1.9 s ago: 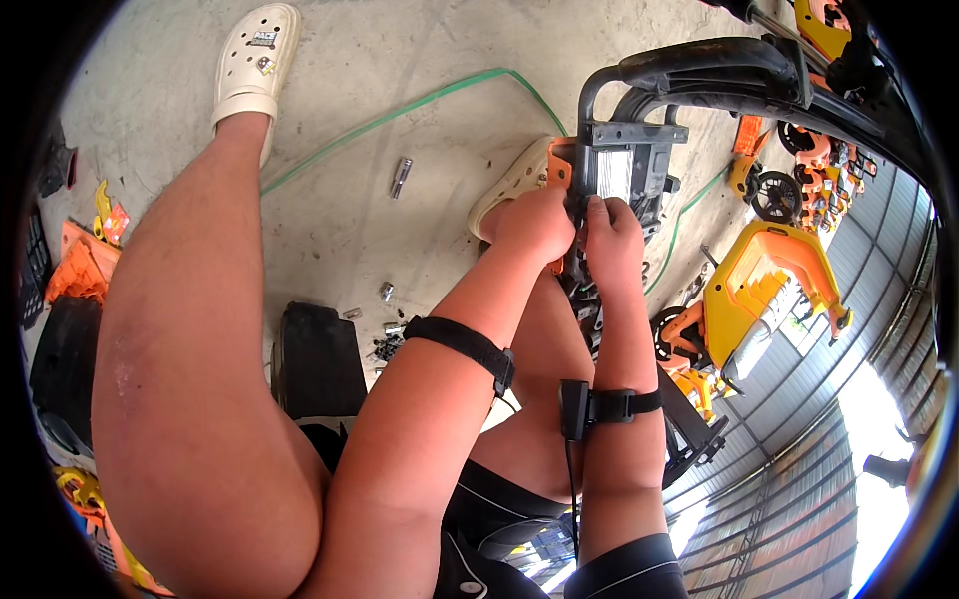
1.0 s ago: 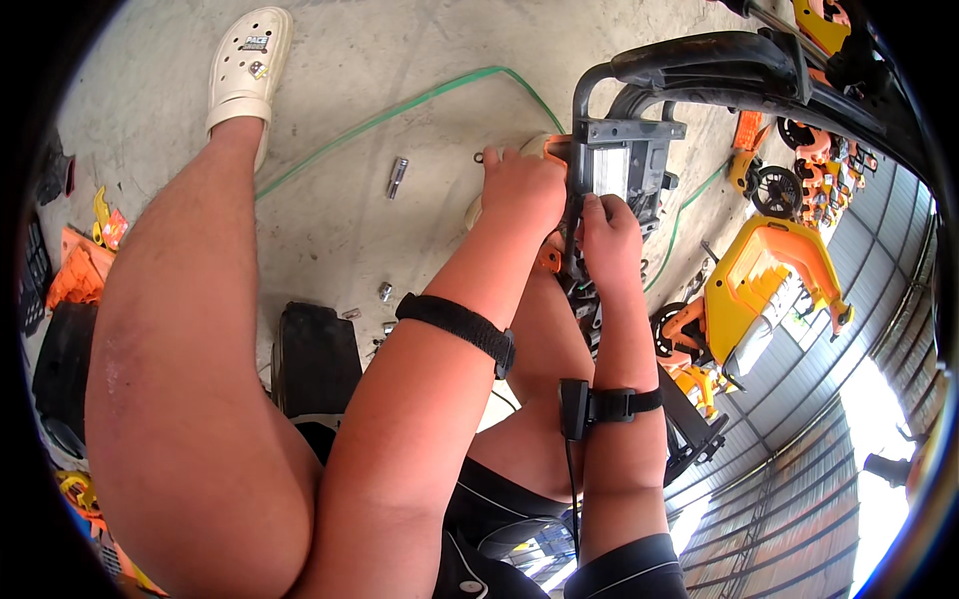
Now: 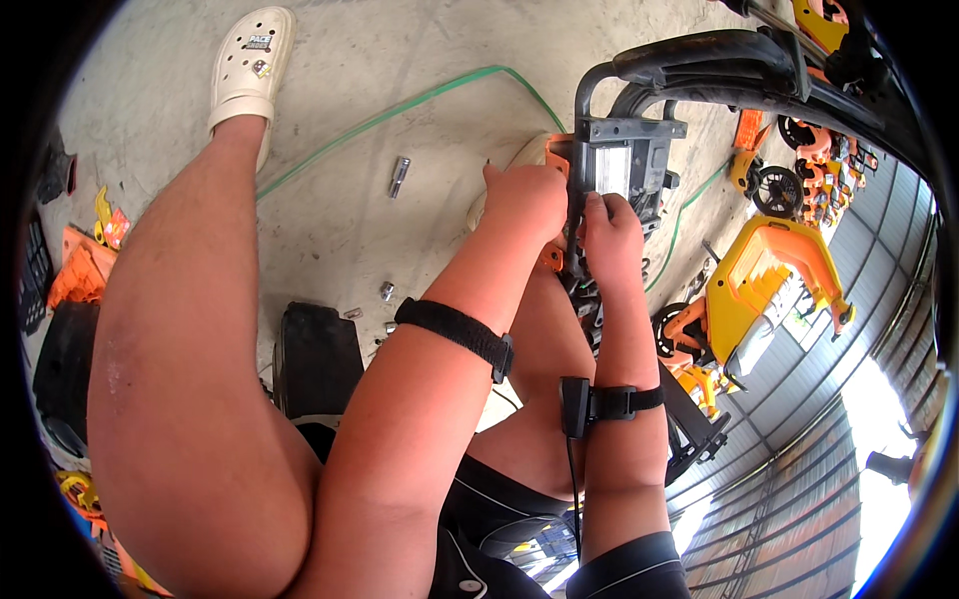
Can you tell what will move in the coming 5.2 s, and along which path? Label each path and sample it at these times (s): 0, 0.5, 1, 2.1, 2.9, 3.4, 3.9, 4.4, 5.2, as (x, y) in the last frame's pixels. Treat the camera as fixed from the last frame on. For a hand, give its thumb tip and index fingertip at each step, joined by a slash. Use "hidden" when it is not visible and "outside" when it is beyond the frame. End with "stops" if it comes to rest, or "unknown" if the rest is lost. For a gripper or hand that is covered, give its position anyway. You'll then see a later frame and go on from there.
small metal wrench: (536, 187) (567, 212) (517, 204) hidden (518, 197) (521, 182) (543, 196) (563, 211) (519, 193)

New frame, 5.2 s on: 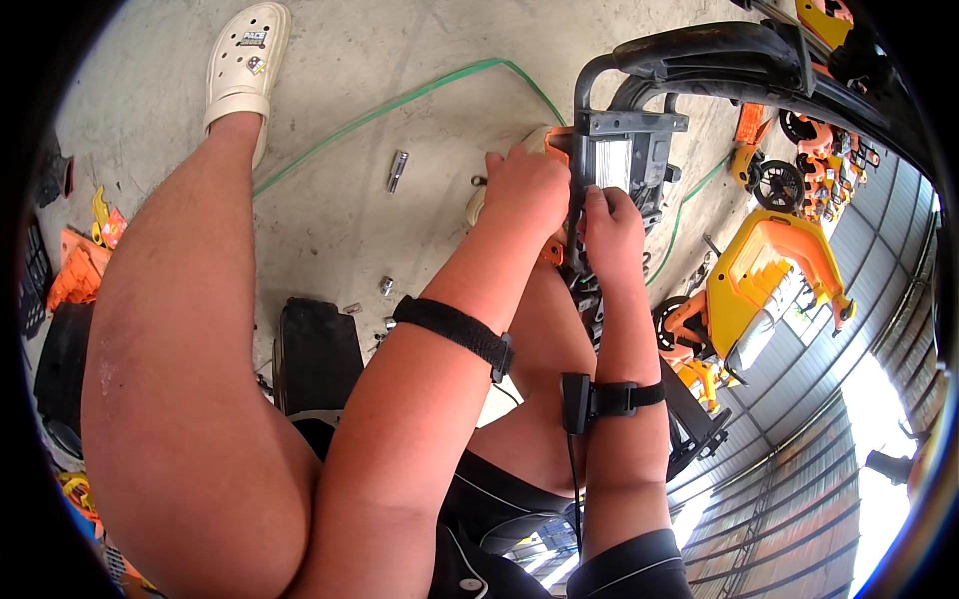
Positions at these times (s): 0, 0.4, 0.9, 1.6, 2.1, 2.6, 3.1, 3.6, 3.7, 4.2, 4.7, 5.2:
small metal wrench: (518, 187) (568, 207) (568, 206) (566, 206) (515, 201) (521, 170) (523, 168) (565, 206) (565, 206) (515, 189) (522, 175) (536, 185)
left hand: (551, 199)/(550, 197) (566, 210)/(560, 211) (570, 207)/(561, 207) (566, 204)/(562, 205) (553, 196)/(554, 191) (550, 187)/(554, 190) (552, 184)/(555, 187) (565, 207)/(559, 205) (564, 206)/(559, 204) (552, 186)/(554, 185) (551, 186)/(557, 190) (555, 209)/(553, 208)

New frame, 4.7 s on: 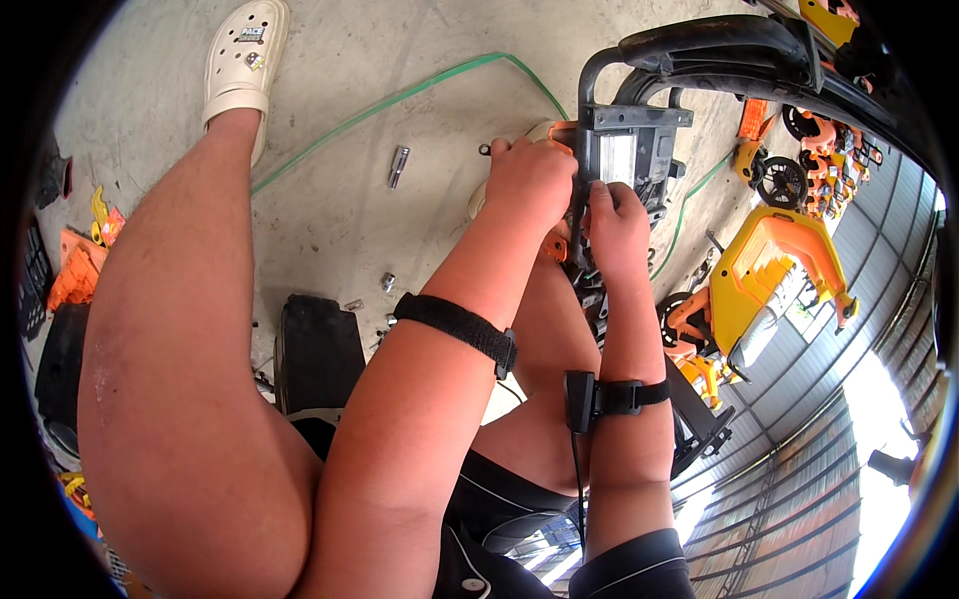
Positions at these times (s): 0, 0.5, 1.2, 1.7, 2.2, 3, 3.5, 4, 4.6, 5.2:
small metal wrench: (524, 169) (539, 179) (558, 193) (524, 172) (523, 176) (520, 181) (523, 184) (568, 202) (524, 184) (545, 190)
left hand: (555, 180)/(561, 185) (558, 204)/(557, 204) (557, 192)/(552, 191) (555, 181)/(558, 180) (565, 203)/(561, 201) (559, 188)/(558, 183) (559, 191)/(556, 189) (565, 204)/(558, 204) (558, 189)/(553, 191) (562, 200)/(554, 202)

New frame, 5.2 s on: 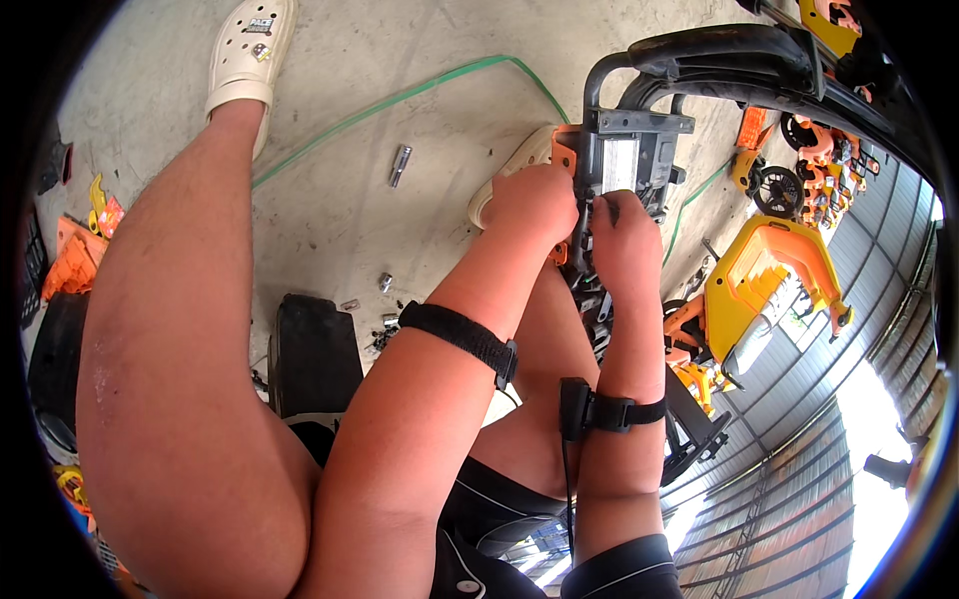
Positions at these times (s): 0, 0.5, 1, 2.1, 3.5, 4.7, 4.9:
small metal wrench: (546, 193) (561, 199) (526, 183) (562, 197) (564, 199) (576, 207) (577, 207)
left hand: (563, 203)/(555, 205) (557, 198)/(554, 201) (556, 191)/(561, 186) (554, 190)/(553, 187) (553, 200)/(546, 199) (574, 208)/(565, 204) (576, 208)/(566, 205)

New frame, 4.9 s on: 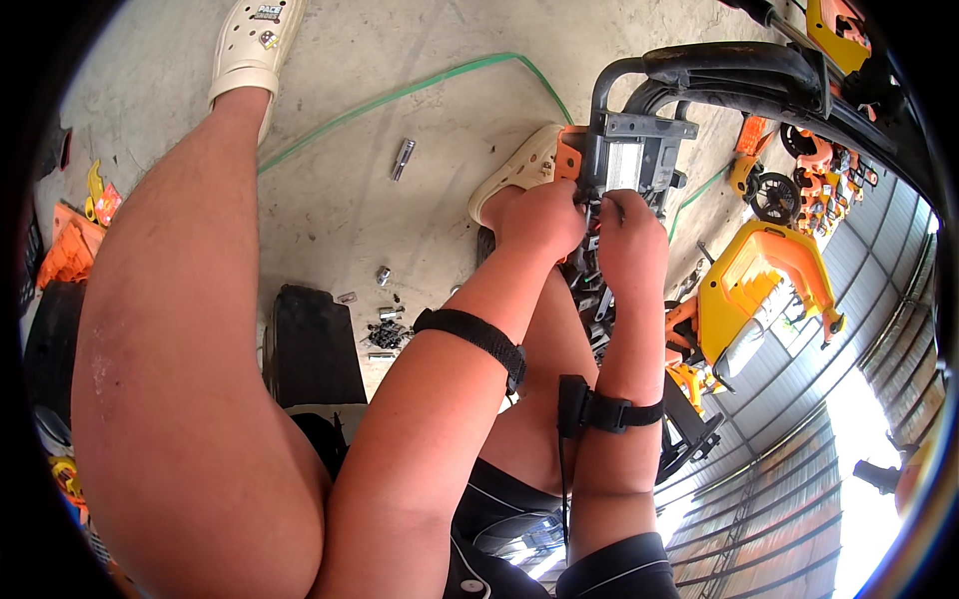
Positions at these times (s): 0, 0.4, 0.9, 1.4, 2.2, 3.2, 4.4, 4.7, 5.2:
small metal wrench: (580, 207) (570, 197) (530, 185) (529, 186) (528, 188) hidden (532, 185) (530, 189) (549, 194)
left hand: (579, 208)/(569, 204) (565, 196)/(560, 192) (565, 197)/(565, 194) (566, 199)/(562, 194) (562, 186)/(564, 182) (562, 203)/(559, 199) (558, 195)/(568, 191) (558, 194)/(568, 192) (574, 210)/(567, 203)

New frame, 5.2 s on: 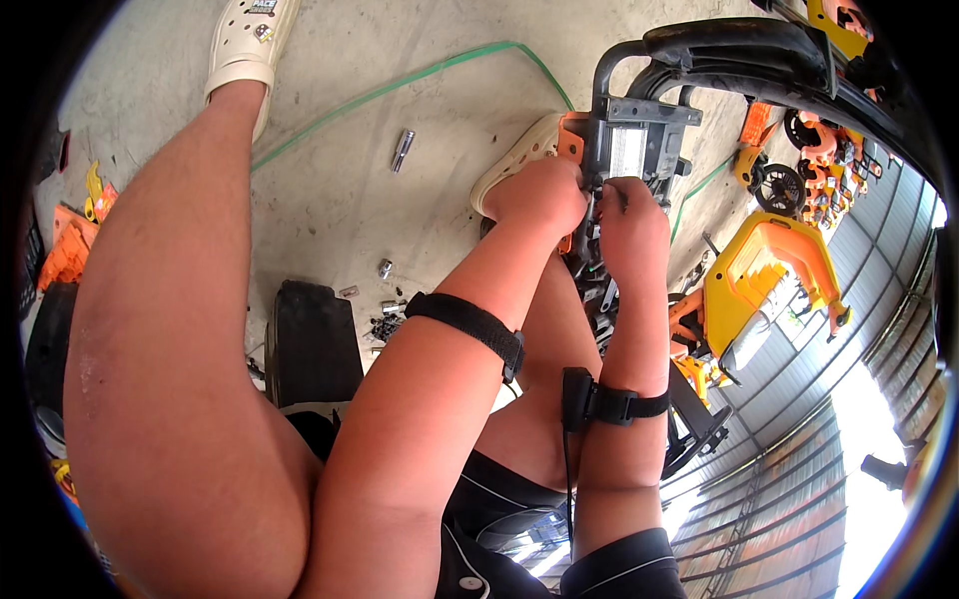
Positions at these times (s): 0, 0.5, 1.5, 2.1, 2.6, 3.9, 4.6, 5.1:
small metal wrench: (552, 183) (570, 187) (537, 165) (581, 195) (527, 182) hidden (532, 172) (534, 164)
left hand: (578, 199)/(570, 192) (566, 191)/(564, 187) (563, 174)/(567, 174) (576, 194)/(569, 193) (563, 176)/(561, 176) (575, 199)/(565, 198) (564, 181)/(568, 176) (564, 189)/(563, 186)

